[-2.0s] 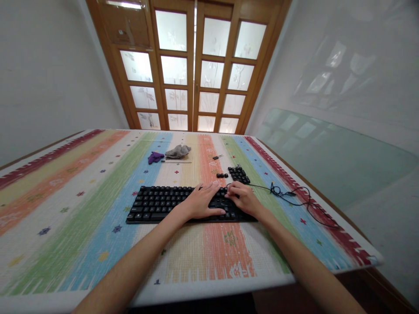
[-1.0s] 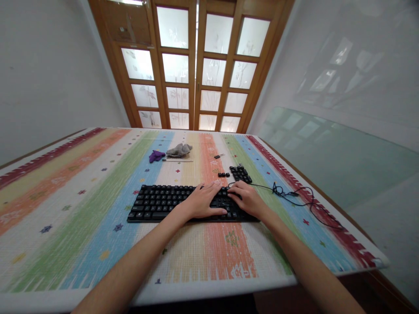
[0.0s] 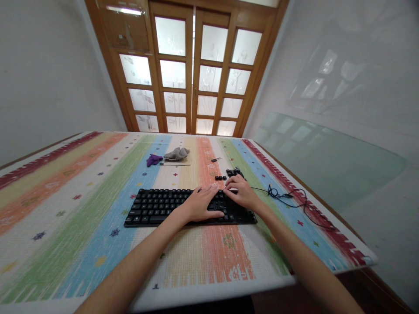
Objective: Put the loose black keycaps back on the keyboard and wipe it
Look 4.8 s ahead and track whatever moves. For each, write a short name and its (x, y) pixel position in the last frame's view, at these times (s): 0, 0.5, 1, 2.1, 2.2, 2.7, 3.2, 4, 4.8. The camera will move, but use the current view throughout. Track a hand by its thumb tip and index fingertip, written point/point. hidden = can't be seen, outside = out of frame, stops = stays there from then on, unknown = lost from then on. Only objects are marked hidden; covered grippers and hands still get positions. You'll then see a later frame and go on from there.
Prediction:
black keycap: (217, 178) (217, 178) (217, 178) (219, 200) (218, 200) (217, 200) (218, 201) hidden hidden
black keycap: (221, 178) (221, 178) (221, 178) (221, 178) (221, 178) (221, 178) (221, 178) (221, 177) (222, 200)
right hand: (224, 190)/(226, 195) (218, 180)/(216, 182) (217, 182)/(216, 176) (218, 202)/(220, 207) (218, 202)/(220, 207) (220, 203)/(217, 200) (222, 205)/(219, 210) (221, 179)/(218, 179) (224, 202)/(219, 204)

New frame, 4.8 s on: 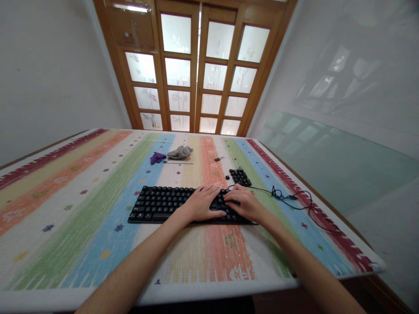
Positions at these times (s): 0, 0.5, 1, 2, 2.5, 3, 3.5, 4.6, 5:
left hand: (227, 216)/(223, 192) (227, 216)/(224, 192) (226, 216)/(224, 192) (226, 216)/(223, 192) (226, 216)/(223, 192) (224, 215)/(226, 199) (224, 212)/(227, 202) (224, 208)/(229, 202) (224, 208)/(228, 202)

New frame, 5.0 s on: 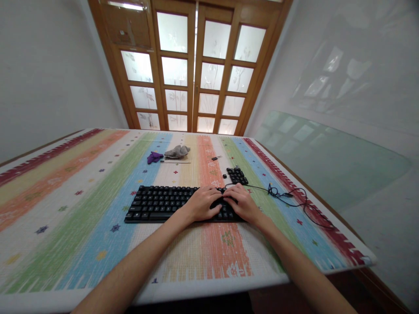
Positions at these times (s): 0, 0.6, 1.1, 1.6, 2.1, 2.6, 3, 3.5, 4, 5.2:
black keycap: (225, 176) (225, 176) (225, 176) (225, 176) (225, 176) (225, 176) (225, 176) (225, 176) (225, 177) (226, 198)
right hand: (225, 197)/(221, 199) (225, 198)/(221, 199) (224, 200)/(220, 197) (225, 201)/(222, 201) (225, 200)/(223, 204) (224, 198)/(225, 204) (224, 197)/(224, 201) (224, 198)/(224, 199) (226, 177)/(223, 177) (228, 200)/(223, 202)

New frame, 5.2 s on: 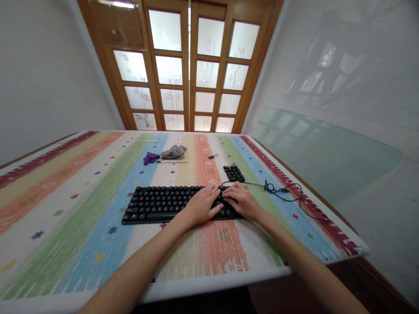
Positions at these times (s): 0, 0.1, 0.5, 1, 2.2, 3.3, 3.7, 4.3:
black keycap: hidden hidden hidden hidden (227, 180) (231, 190) stops
left hand: (223, 207)/(222, 193) (223, 207)/(222, 192) (225, 211)/(224, 194) (228, 222)/(225, 195) (228, 214)/(224, 191) (230, 207)/(233, 194) stops
right hand: (225, 198)/(220, 200) (225, 198)/(221, 200) (228, 199)/(223, 204) (226, 165)/(225, 165) (229, 180)/(226, 180) (232, 193)/(229, 193) stops

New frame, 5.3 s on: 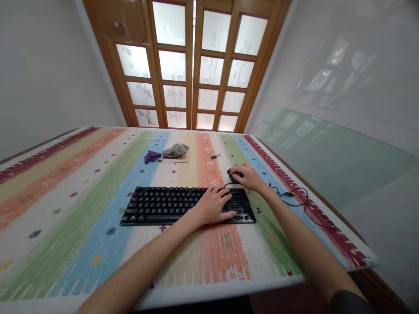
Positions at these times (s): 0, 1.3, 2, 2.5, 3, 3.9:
black keycap: hidden (234, 166) (237, 191) (235, 194) hidden hidden
left hand: (237, 215)/(232, 199) (237, 214)/(234, 193) (234, 205)/(238, 195) (239, 211)/(236, 200) stops
right hand: (233, 175)/(229, 176) (237, 168)/(234, 166) (239, 196)/(234, 194) (237, 196)/(234, 195) (235, 166)/(234, 166) (232, 168)/(234, 169)

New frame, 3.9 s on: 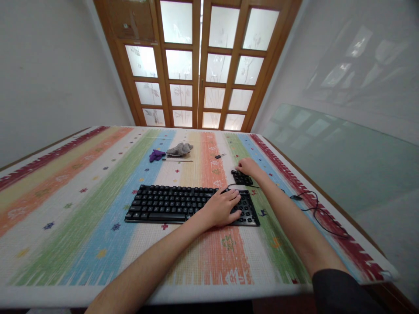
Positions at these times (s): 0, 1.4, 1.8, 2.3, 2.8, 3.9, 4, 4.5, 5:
black keycap: (238, 167) (247, 192) (249, 193) (247, 195) (246, 195) (248, 196) (248, 195) hidden hidden
left hand: (242, 213)/(243, 199) (245, 194)/(248, 191) (248, 197)/(247, 192) (243, 200)/(244, 199) (244, 199)/(244, 201) (245, 199)/(245, 203) (247, 200)/(245, 203) (251, 208)/(248, 203) (229, 212)/(229, 198)
right hand: (236, 168)/(238, 169) (246, 195)/(239, 193) (248, 197)/(241, 190) (247, 196)/(250, 199) (253, 199)/(245, 197) (250, 198)/(245, 198) (250, 197)/(246, 200) (250, 201)/(244, 198) (252, 177)/(248, 177)

